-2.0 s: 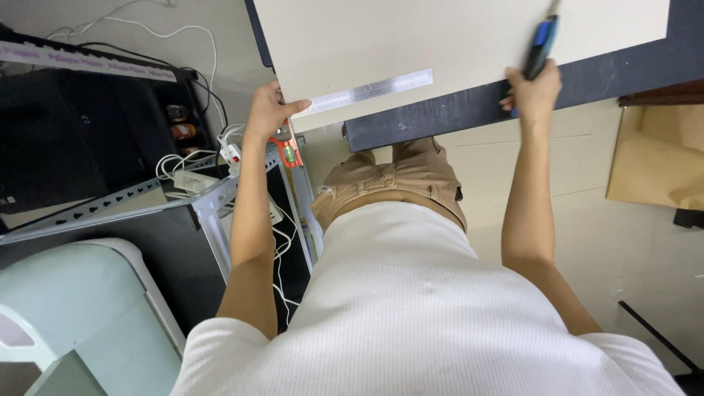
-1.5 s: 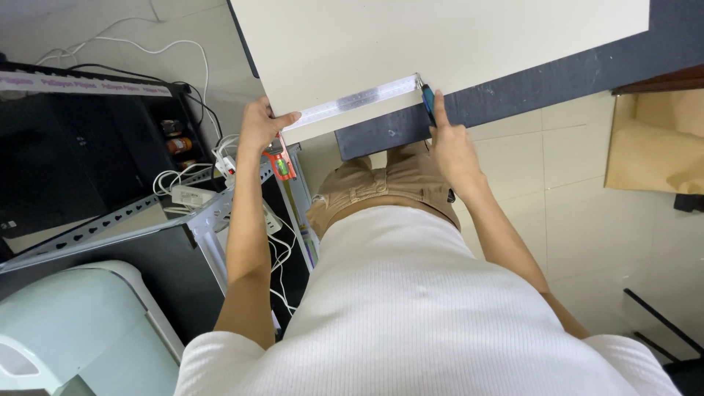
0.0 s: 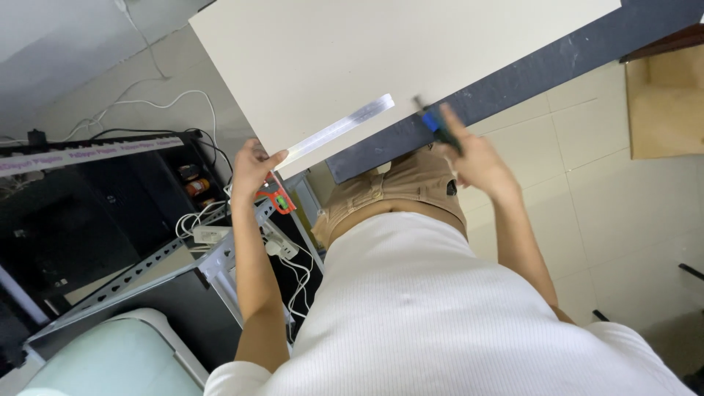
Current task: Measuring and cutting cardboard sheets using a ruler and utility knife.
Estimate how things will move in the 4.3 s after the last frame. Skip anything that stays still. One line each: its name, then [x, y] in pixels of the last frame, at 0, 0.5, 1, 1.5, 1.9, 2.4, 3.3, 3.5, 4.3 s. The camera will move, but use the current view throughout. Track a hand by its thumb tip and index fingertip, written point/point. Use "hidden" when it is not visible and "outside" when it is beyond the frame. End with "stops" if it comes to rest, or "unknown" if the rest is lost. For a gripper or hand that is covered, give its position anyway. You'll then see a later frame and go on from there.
blue and black utility knife: [438, 125] [428, 88] outside outside outside outside [533, 50] [518, 52] [512, 56]
combination square with orange head: [309, 151] [304, 38] outside outside stops
long steel ruler: hidden outside outside outside outside outside [468, 37] [469, 37] [464, 35]
large off-white cardboard sheet: [374, 55] [374, 55] [402, 7] [388, 15] [379, 27] [389, 36] [394, 60] [397, 61] [397, 52]
left hand: [286, 151]/[267, 141] [305, 71]/[310, 73] [519, 25]/[516, 9] [337, 85]/[282, 104] [306, 114]/[262, 130] [350, 153]/[311, 184] [453, 41]/outside [457, 48]/outside [454, 47]/outside
right hand: [450, 145]/[447, 111] [422, 127]/[428, 99] [624, 5]/[637, 9] outside outside outside [547, 68]/[544, 35] [538, 72]/[527, 41] [556, 78]/[520, 47]

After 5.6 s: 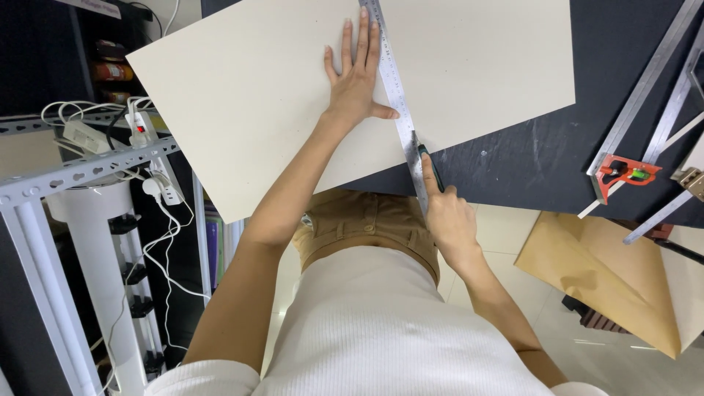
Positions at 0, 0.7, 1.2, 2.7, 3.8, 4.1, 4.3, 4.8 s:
blue and black utility knife: [429, 164] [428, 164] [429, 162] outside [434, 50] [427, 158] [426, 168] [428, 167]
long steel ruler: [396, 97] [394, 99] [393, 93] [394, 92] [395, 109] [400, 113] stops
left hand: [398, 122]/[373, 27] [396, 123]/[369, 26] [397, 121]/[367, 23] [389, 117]/[374, 25] [391, 119]/[370, 29] [393, 122]/[372, 34] [395, 122]/[374, 40] [396, 120]/[374, 43]
right hand: [444, 203]/[427, 159] [448, 202]/[426, 157] [448, 198]/[426, 155] [386, 9]/outside [444, 85]/[442, 38] [437, 189]/[436, 158] [437, 200]/[435, 172] [451, 210]/[434, 174]

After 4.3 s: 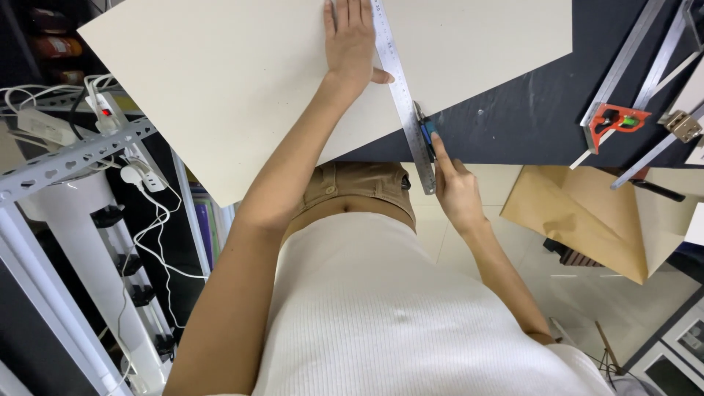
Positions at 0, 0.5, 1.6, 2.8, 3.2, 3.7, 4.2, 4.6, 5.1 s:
blue and black utility knife: [427, 133] [428, 132] [426, 127] hidden [417, 83] [436, 146] [415, 83] [393, 16] [440, 153]
left hand: [390, 86]/outside [391, 84]/outside [390, 85]/outside [393, 79]/outside [394, 81]/outside [395, 82]/[365, 12] [392, 81]/outside [393, 84]/outside [394, 83]/[367, 1]
right hand: [439, 166]/[437, 138] [453, 174]/[436, 139] [450, 173]/[432, 132] outside [444, 121]/[423, 86] [462, 184]/[446, 153] [412, 7]/outside [428, 70]/[398, 23] [465, 174]/[446, 142]

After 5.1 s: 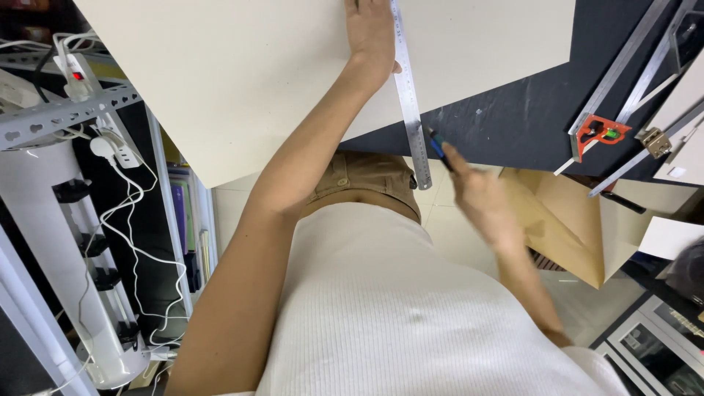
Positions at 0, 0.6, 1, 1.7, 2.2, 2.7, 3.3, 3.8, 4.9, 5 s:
blue and black utility knife: [439, 148] [429, 121] [422, 101] [425, 117] [427, 128] [421, 99] [414, 60] [538, 36] outside outside
long steel ruler: [404, 75] [404, 75] [404, 74] [402, 73] [404, 73] [404, 63] [404, 65] [402, 64] [354, 51] [353, 49]
large off-white cardboard sheet: [328, 49] [328, 49] [328, 49] [328, 49] [328, 49] [328, 49] [328, 49] [328, 37] [338, 24] [337, 25]
left hand: [397, 75]/outside [396, 76]/outside [392, 67]/outside [394, 76]/outside [397, 75]/outside [397, 71]/outside [395, 63]/outside [396, 70]/outside [380, 107]/[332, 21] [379, 107]/[331, 22]
right hand: [462, 172]/[446, 139] [423, 0]/outside [449, 153]/[425, 102] [430, 26]/outside [458, 176]/[430, 124] outside [446, 114]/[418, 59] [523, 80]/[537, 72] outside outside

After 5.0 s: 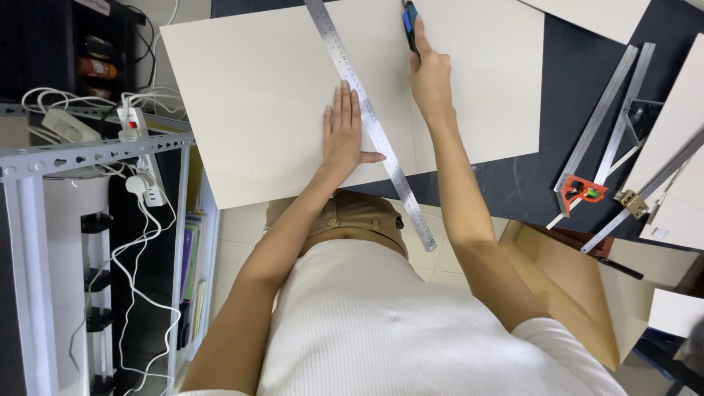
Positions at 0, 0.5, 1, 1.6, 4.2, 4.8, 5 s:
blue and black utility knife: [410, 25] [406, 22] [401, 19] [441, 65] [337, 145] stops
long steel ruler: [367, 114] [367, 115] [365, 116] [362, 115] [328, 109] [325, 98] [326, 97]
large off-white cardboard sheet: [355, 99] [355, 99] [355, 99] [355, 99] [289, 81] [287, 60] [287, 60]
smaller off-white cardboard piece: hidden hidden hidden [446, 92] [428, 62] stops
left hand: [386, 161]/[352, 94] [385, 161]/[350, 94] [382, 161]/[348, 94] [377, 156]/[347, 92] [324, 111]/[313, 36] [325, 111]/[310, 18] [324, 113]/[310, 18]
right hand: [417, 56]/[422, 18] [413, 55]/[416, 16] [411, 51]/[411, 11] [436, 90]/[444, 74] [349, 191]/[340, 147] [352, 197]/[340, 152] [352, 197]/[341, 152]

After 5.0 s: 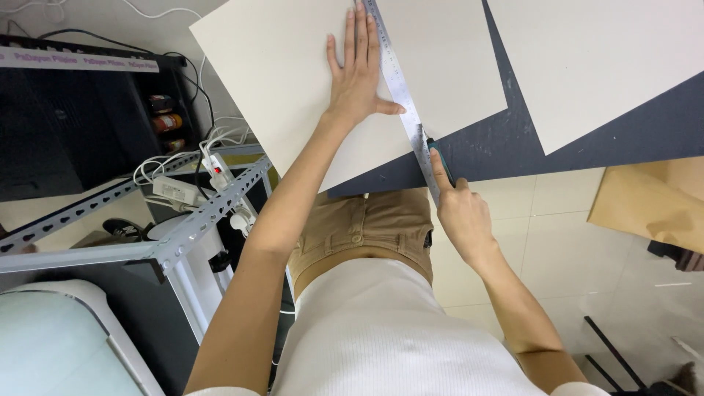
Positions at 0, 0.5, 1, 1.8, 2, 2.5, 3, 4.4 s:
blue and black utility knife: [435, 151] [434, 150] [434, 150] outside outside [399, 78] outside hidden
right hand: [460, 198]/[436, 154] [461, 200]/[437, 155] [460, 200]/[437, 154] [415, 32]/outside [383, 3]/outside [430, 119]/[403, 73] [389, 12]/outside [371, 14]/outside

